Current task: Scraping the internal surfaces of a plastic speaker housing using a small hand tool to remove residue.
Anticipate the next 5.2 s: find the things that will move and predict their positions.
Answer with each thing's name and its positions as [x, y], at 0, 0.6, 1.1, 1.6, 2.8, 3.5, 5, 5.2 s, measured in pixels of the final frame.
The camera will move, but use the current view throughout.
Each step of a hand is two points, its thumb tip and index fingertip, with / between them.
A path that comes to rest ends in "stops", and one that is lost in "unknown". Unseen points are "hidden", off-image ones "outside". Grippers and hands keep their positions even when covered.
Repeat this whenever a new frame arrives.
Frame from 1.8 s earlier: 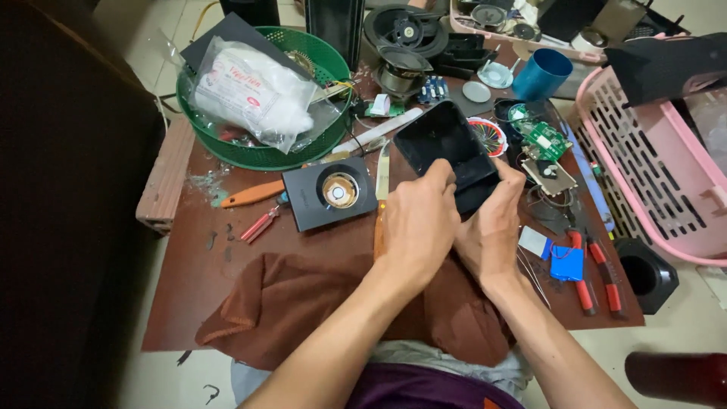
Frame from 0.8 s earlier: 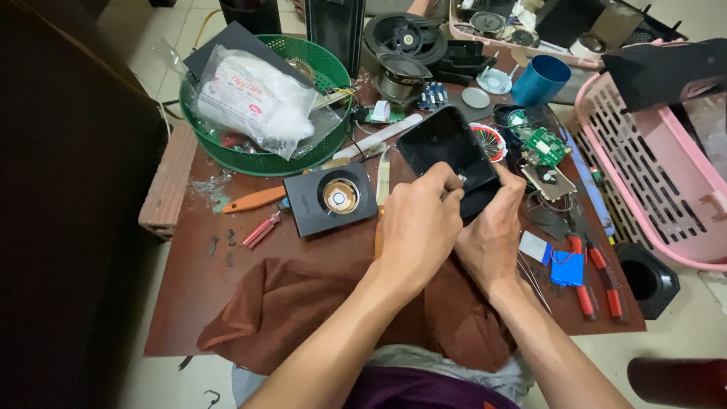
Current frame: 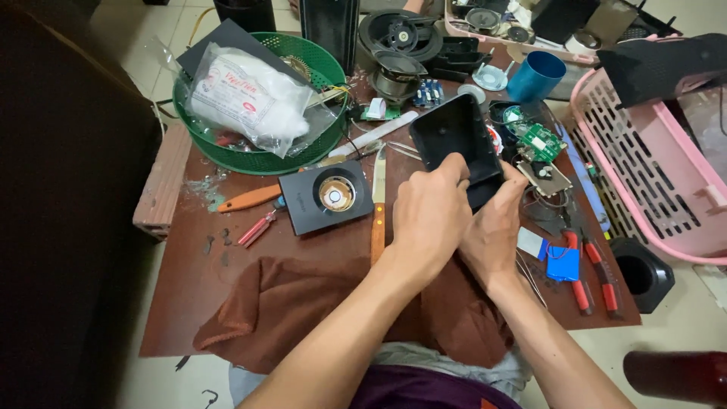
black plastic speaker housing: [457, 144] [452, 145] [455, 147] [455, 148] [448, 154] [450, 154] [461, 158] [461, 158]
thin metal hand tool with a white wad on its tip: hidden hidden [452, 187] [446, 195] [436, 204] [440, 198] [424, 202] [417, 198]
left hand: [464, 187]/[460, 177] [458, 181]/[458, 173] [459, 189]/[459, 181] [456, 197]/[458, 189] [448, 204]/[448, 197] [450, 200]/[452, 190] [429, 203]/[429, 199] [426, 196]/[425, 191]
right hand: [453, 200]/[499, 161] [446, 202]/[496, 164] [444, 202]/[496, 163] [449, 201]/[494, 163] [448, 206]/[490, 165] [449, 204]/[491, 165] [450, 198]/[447, 195] [465, 189]/[471, 193]

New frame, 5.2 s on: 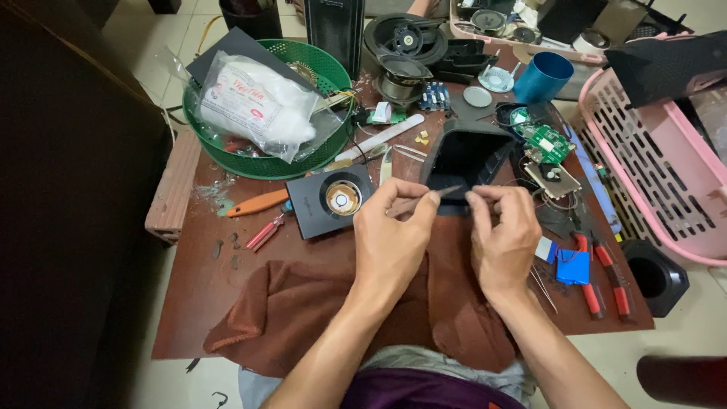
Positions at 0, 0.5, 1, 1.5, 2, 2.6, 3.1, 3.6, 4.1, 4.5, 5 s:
black plastic speaker housing: [467, 161] [468, 166] [470, 164] [465, 161] [468, 162] [466, 162] [465, 164] [467, 162] [449, 164] stops
thin metal hand tool with a white wad on its tip: [423, 201] [433, 215] hidden hidden hidden hidden hidden hidden hidden hidden hidden
left hand: [432, 199]/[431, 195] [438, 211]/[442, 203] [445, 209]/[442, 207] [445, 208]/[441, 207] [450, 208]/[446, 204] [449, 217]/[446, 213] [449, 210]/[445, 208] [449, 206]/[445, 205] [432, 205]/[431, 201] [453, 211]/[451, 210] [457, 217]/[454, 214]
right hand: [471, 192]/[477, 196] [443, 213]/[487, 173] [450, 209]/[485, 185] [449, 211]/[485, 186] [455, 213]/[486, 187] [456, 212]/[491, 185] [454, 212]/[486, 187] [454, 209]/[486, 187] [441, 209]/[482, 168] [455, 205]/[481, 168] [457, 208]/[484, 173]

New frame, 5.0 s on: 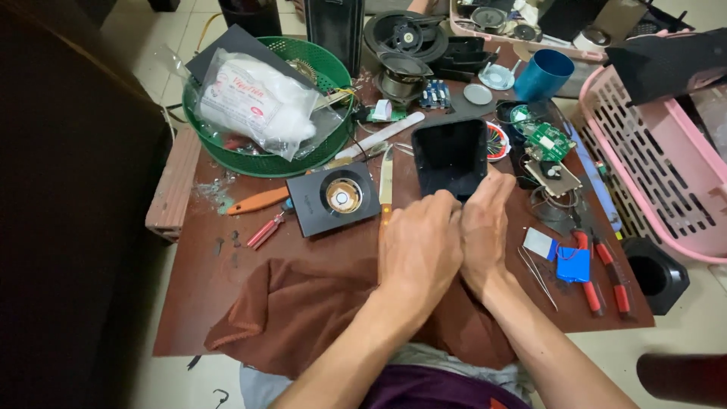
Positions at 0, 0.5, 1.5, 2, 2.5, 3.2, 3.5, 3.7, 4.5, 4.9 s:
black plastic speaker housing: [451, 159] [452, 155] [452, 156] [453, 159] [421, 155] [404, 169] stops
thin metal hand tool with a white wad on its tip: hidden hidden hidden hidden [411, 185] [396, 218] [410, 220] stops
left hand: [458, 215]/[454, 212] [456, 209]/[454, 208] [461, 210]/[457, 209] [458, 221]/[456, 216] [424, 185]/[420, 177] [405, 220]/[407, 211] [418, 223]/[417, 212] [419, 225]/[416, 214] [419, 224]/[415, 211] [411, 223]/[412, 215]
right hand: [458, 206]/[484, 171] [459, 204]/[484, 170] [453, 198]/[482, 166] [448, 209]/[483, 166] [428, 205]/[474, 148] [471, 207]/[469, 201] [464, 211]/[476, 195] [462, 211]/[475, 195] [464, 208]/[477, 195] [454, 211]/[472, 193]

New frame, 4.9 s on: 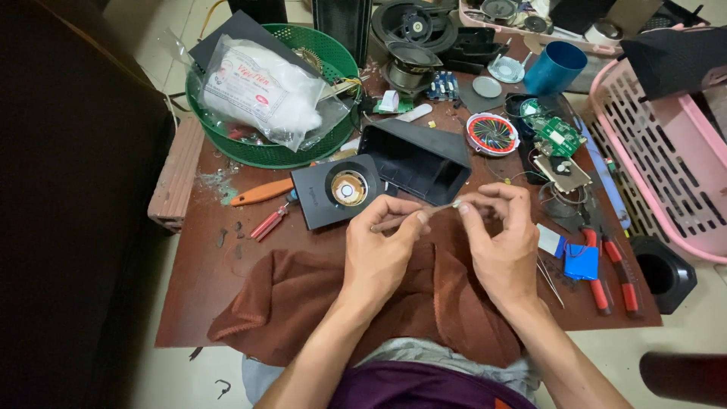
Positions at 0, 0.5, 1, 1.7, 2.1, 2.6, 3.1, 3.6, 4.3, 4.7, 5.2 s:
black plastic speaker housing: [415, 161] [418, 153] [468, 153] [468, 156] [463, 157] [467, 153] [468, 154] [470, 154] [465, 154] stops
thin metal hand tool with a white wad on its tip: [416, 216] [407, 195] [429, 191] hidden hidden hidden hidden hidden hidden hidden hidden
left hand: [421, 217]/[422, 209] [409, 195]/[412, 188] [437, 189]/[439, 185] [426, 196]/[428, 192] [459, 214]/[461, 206] [440, 192]/[444, 183] [434, 174]/[433, 169] [443, 172]/[445, 165] [433, 191]/[441, 185] [427, 189]/[431, 181] [423, 185]/[431, 188]
right hand: [465, 206]/[484, 188] [424, 193]/[462, 141] [444, 188]/[488, 159] [445, 197]/[476, 164] [445, 191]/[474, 166] [441, 188]/[474, 164] [437, 186]/[472, 158] stops

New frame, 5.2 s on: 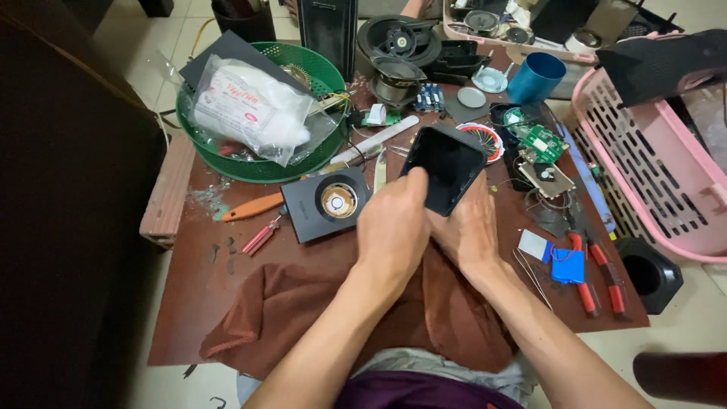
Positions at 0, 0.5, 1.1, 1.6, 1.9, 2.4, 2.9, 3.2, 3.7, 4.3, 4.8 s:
thin metal hand tool with a white wad on its tip: hidden [413, 198] [397, 196] hidden hidden hidden [441, 205] [440, 207] [443, 204] [425, 218] [411, 207]
left hand: [409, 196]/[416, 199] [402, 219]/[407, 227] [384, 225]/[391, 228] [426, 203]/[432, 198] [422, 201]/[428, 192] [417, 210]/[418, 204] [437, 213]/[438, 211] [435, 213]/[437, 209] [433, 219]/[438, 216] [422, 226]/[427, 220] [415, 211]/[420, 207]
right hand: [420, 199]/[455, 170] [425, 196]/[458, 163] [422, 195]/[454, 157] [430, 201]/[457, 169] [425, 203]/[455, 164] [425, 205]/[456, 167] [440, 210]/[458, 168] [436, 211]/[457, 171] [430, 207]/[455, 169] [465, 184]/[497, 103] [480, 178]/[491, 171]

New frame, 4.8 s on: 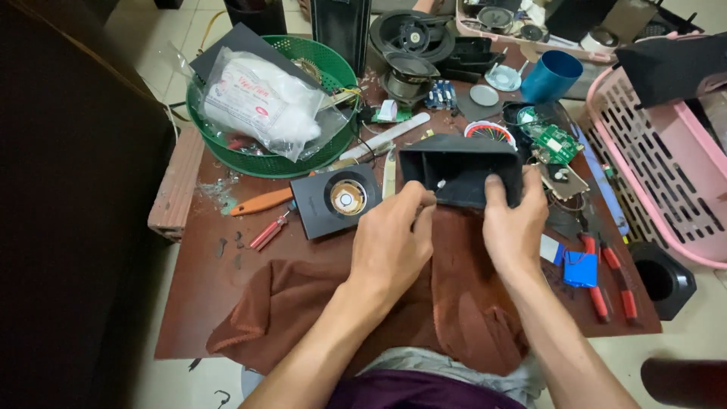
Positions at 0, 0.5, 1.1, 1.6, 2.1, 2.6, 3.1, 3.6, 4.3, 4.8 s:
black plastic speaker housing: [459, 172] [457, 174] [454, 175] [456, 178] [480, 171] [477, 166] stops
thin metal hand tool with a white wad on its tip: [423, 206] [433, 224] [433, 209] [412, 209] [411, 191] [406, 190] [410, 181] [426, 190] [418, 211] [416, 198]
left hand: [427, 210]/[431, 206] [438, 227]/[442, 220] [434, 211]/[437, 207] [419, 212]/[422, 205] [415, 193]/[415, 190] [414, 191]/[414, 188] [416, 180]/[418, 177] [431, 193]/[433, 188] [421, 213]/[425, 209] [421, 196]/[425, 194]
right hand: [493, 177]/[504, 171] [490, 183]/[493, 177] [487, 181]/[490, 177] [487, 185]/[511, 170] [504, 186]/[502, 183] [497, 180]/[493, 180] [497, 181]/[494, 182] [491, 183]/[489, 185] [488, 184]/[485, 186] [485, 174]/[498, 169]

